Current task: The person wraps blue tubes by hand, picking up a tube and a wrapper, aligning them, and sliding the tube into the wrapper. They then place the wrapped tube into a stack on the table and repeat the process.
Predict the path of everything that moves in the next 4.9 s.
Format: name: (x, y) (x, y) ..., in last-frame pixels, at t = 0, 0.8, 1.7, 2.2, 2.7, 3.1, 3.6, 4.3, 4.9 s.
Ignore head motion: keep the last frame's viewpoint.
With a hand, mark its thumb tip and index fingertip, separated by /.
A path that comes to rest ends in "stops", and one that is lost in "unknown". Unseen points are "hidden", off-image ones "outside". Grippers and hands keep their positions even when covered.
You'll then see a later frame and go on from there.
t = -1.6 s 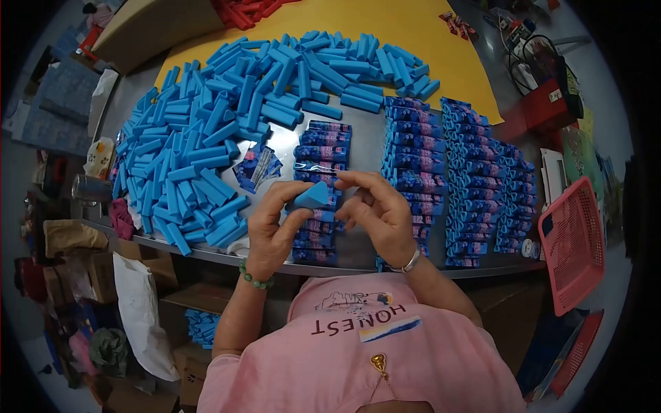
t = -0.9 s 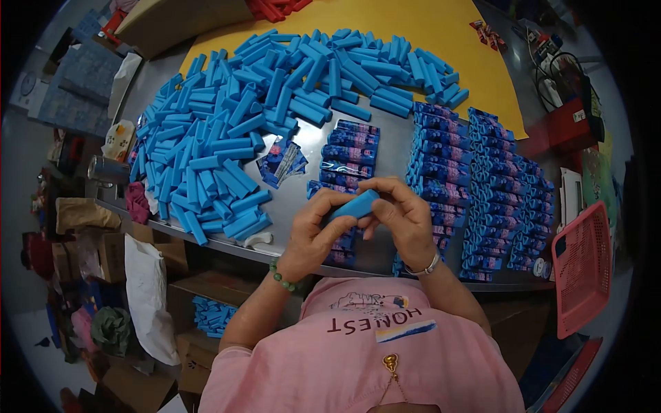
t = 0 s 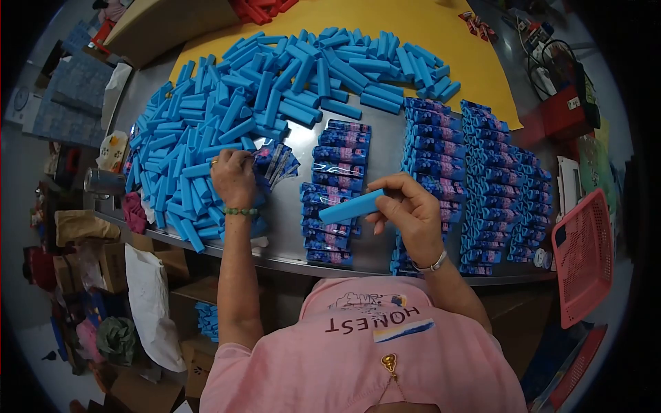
blue plastic tube: (351, 206) (370, 199) (335, 210) (341, 123) (355, 114) (359, 119) (357, 119) stops
blue and pink printed wrapper: (260, 156) (329, 207) (337, 210) (341, 123) (355, 114) (359, 119) (357, 119) stops
handful of blue plastic tubes: (382, 98) (382, 98) (382, 98) (382, 98) (382, 98) (382, 98) (391, 89) (310, 41) hidden
left hand: (246, 156)/(244, 156) (313, 213)/(320, 204) (331, 225)/(332, 208) (341, 126)/(343, 116) (358, 110)/(358, 104) (357, 116)/(361, 109) (379, 98)/(395, 86) (318, 57)/(313, 36) (327, 90)/(351, 70)
right hand: (379, 199)/(373, 188) (401, 191)/(393, 178) (361, 213)/(353, 195) (382, 202)/(380, 188) (394, 195)/(386, 181) (394, 197)/(386, 183) (404, 195)/(397, 183) (396, 200)/(391, 190) (390, 206)/(385, 197)

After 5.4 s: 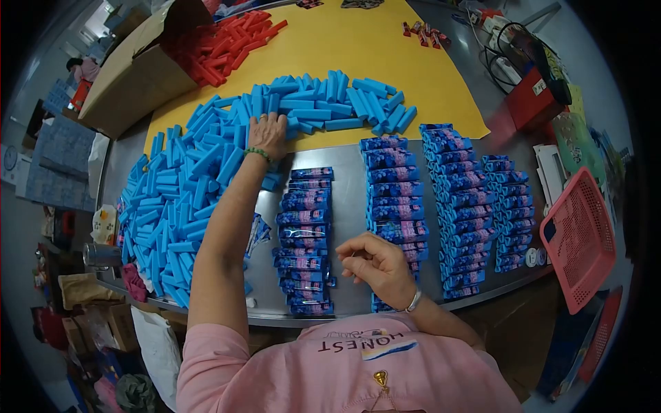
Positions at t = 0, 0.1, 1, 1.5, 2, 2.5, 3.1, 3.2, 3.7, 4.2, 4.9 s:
blue plastic tube: hidden hidden hidden (287, 136) (268, 177) (299, 297) (300, 300) (301, 298) (315, 284) (328, 267) (308, 278)
blue and pink printed wrapper: hidden hidden hidden hidden hidden hidden hidden (234, 226) (229, 226) (287, 275) (301, 280)
left hand: (280, 142)/(282, 126) (275, 143)/(277, 126) (271, 161)/(273, 133) (278, 136)/(288, 127) (271, 190)/(274, 166) (296, 301)/(303, 282) (236, 227)/(228, 225) (234, 226)/(229, 227) (226, 227)/(224, 223) (285, 276)/(288, 271) (301, 285)/(302, 266)
right hand: (345, 263)/(341, 254) (345, 262)/(340, 253) (346, 268)/(339, 260) (347, 268)/(340, 260) (350, 258)/(341, 250) (306, 295)/(292, 277) (313, 294)/(309, 284) (314, 291)/(310, 281) (331, 276)/(326, 267) (353, 253)/(346, 237) (335, 263)/(321, 256)

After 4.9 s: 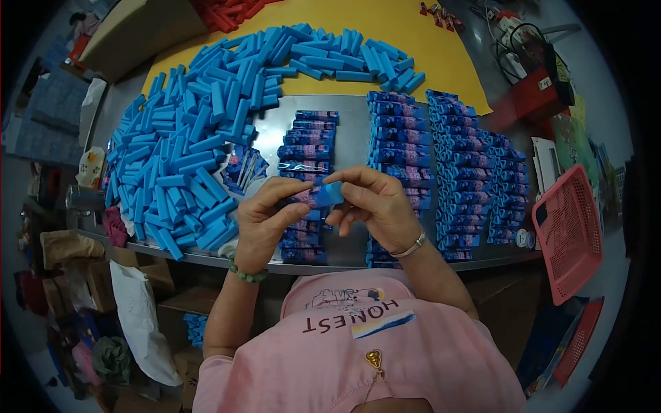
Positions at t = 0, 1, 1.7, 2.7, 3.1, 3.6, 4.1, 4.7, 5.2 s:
blue plastic tube: (318, 195) (323, 105) (314, 104) stops
blue and pink printed wrapper: (310, 197) (323, 105) (314, 104) stops
blue plastic tube: hidden hidden hidden (254, 160) (298, 213) (303, 211) (311, 217) (318, 202) (336, 188)
blue and pink printed wrapper: hidden hidden hidden hidden hidden hidden (231, 158) (225, 159) (289, 194)
left hand: (306, 209)/(309, 187) (319, 106)/(319, 99) (229, 162)/(226, 160) (252, 180)/(248, 158) (276, 220)/(289, 203) (231, 172)/(220, 170) (226, 170)/(220, 169) (225, 169)/(224, 167) (275, 204)/(278, 194)
right hand: (347, 185)/(331, 178) (352, 193)/(343, 184) (338, 204)/(328, 195) (330, 202)/(320, 188) (315, 219)/(307, 197) (322, 214)/(318, 199) (326, 221)/(324, 205) (338, 206)/(334, 190) (356, 178)/(352, 166)

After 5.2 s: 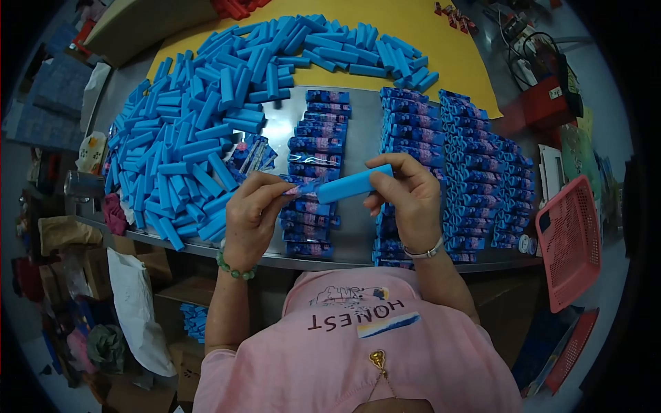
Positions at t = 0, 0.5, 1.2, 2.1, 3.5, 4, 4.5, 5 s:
blue plastic tube: (354, 184) (363, 180) (363, 183) (325, 198) (330, 111) stops
blue and pink printed wrapper: (304, 188) (305, 191) (311, 196) (323, 198) (330, 111) stops
blue plastic tube: hidden hidden hidden (248, 113) (248, 113) (248, 113) (238, 113) (330, 197)
left hand: (287, 197)/(290, 187) (289, 196)/(295, 188) (295, 201)/(304, 190) (321, 211)/(321, 188) (246, 153)/(240, 150) (244, 126)/(248, 123) (250, 129)/(249, 109) (323, 217)/(325, 191)
right hand: (375, 175)/(370, 163) (391, 170)/(385, 157) (388, 169)/(379, 161) (352, 183)/(336, 178) (340, 204)/(333, 200) (334, 219)/(325, 213) (345, 205)/(335, 200) (335, 209)/(333, 182)

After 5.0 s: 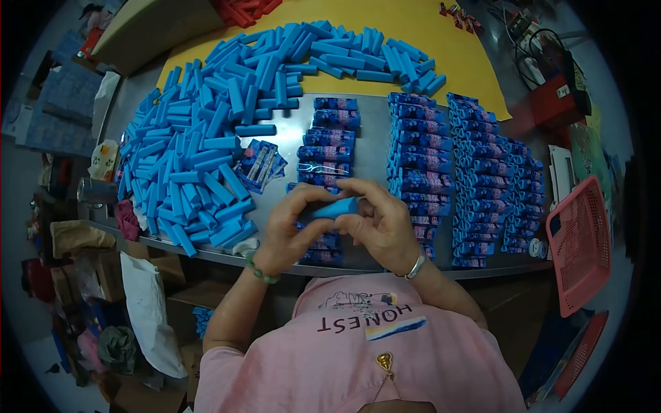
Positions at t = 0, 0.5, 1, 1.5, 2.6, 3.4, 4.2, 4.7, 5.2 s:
blue plastic tube: (335, 209) (336, 219) (337, 218) (336, 222) (373, 187) (344, 203) (341, 123) stops
blue and pink printed wrapper: hidden hidden (253, 149) (328, 191) (323, 197) (342, 203) (341, 123) stops
left hand: (331, 226)/(332, 200) (254, 168)/(242, 163) (251, 164)/(240, 156) (318, 212)/(311, 198) (306, 206)/(311, 199) (324, 217)/(329, 194) (330, 129)/(332, 117) (279, 112)/(271, 104) (281, 116)/(276, 100)
right hand: (341, 218)/(339, 192) (353, 215)/(351, 204) (355, 214)/(349, 202) (348, 220)/(343, 207) (395, 178)/(390, 167) (366, 196)/(355, 185) (369, 198)/(361, 188) (362, 201)/(356, 193) (369, 193)/(363, 182)

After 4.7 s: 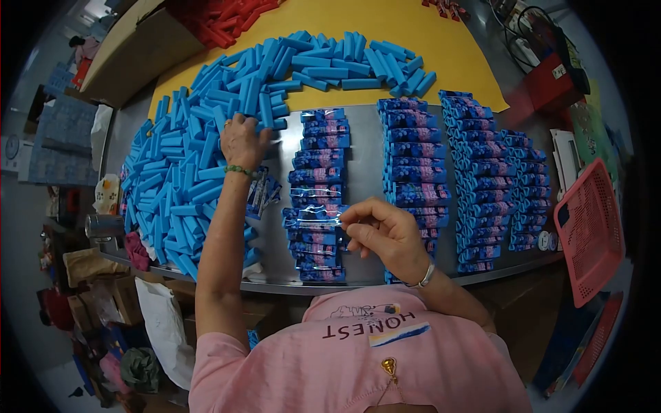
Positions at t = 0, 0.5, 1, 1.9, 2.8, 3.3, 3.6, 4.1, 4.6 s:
blue plastic tube: hidden (260, 119) (340, 225) (375, 221) (371, 233) (381, 218) (354, 254) (378, 228) (383, 213)
blue and pink printed wrapper: hidden hidden hidden hidden (334, 234) (313, 226) (328, 234) (315, 218) (326, 226)
left hand: (267, 135)/(257, 128) (265, 143)/(259, 127) (317, 234)/(317, 213) (339, 224)/(337, 213) (322, 248)/(320, 233) (293, 225)/(292, 221) (315, 240)/(311, 232) (301, 228)/(300, 226) (310, 235)/(308, 230)
right hand: (350, 230)/(344, 221) (357, 220)/(350, 210) (349, 234)/(342, 209) (390, 215)/(388, 198) (366, 245)/(352, 222) (410, 200)/(398, 186) (356, 234)/(351, 222) (397, 205)/(389, 197) (406, 197)/(400, 190)

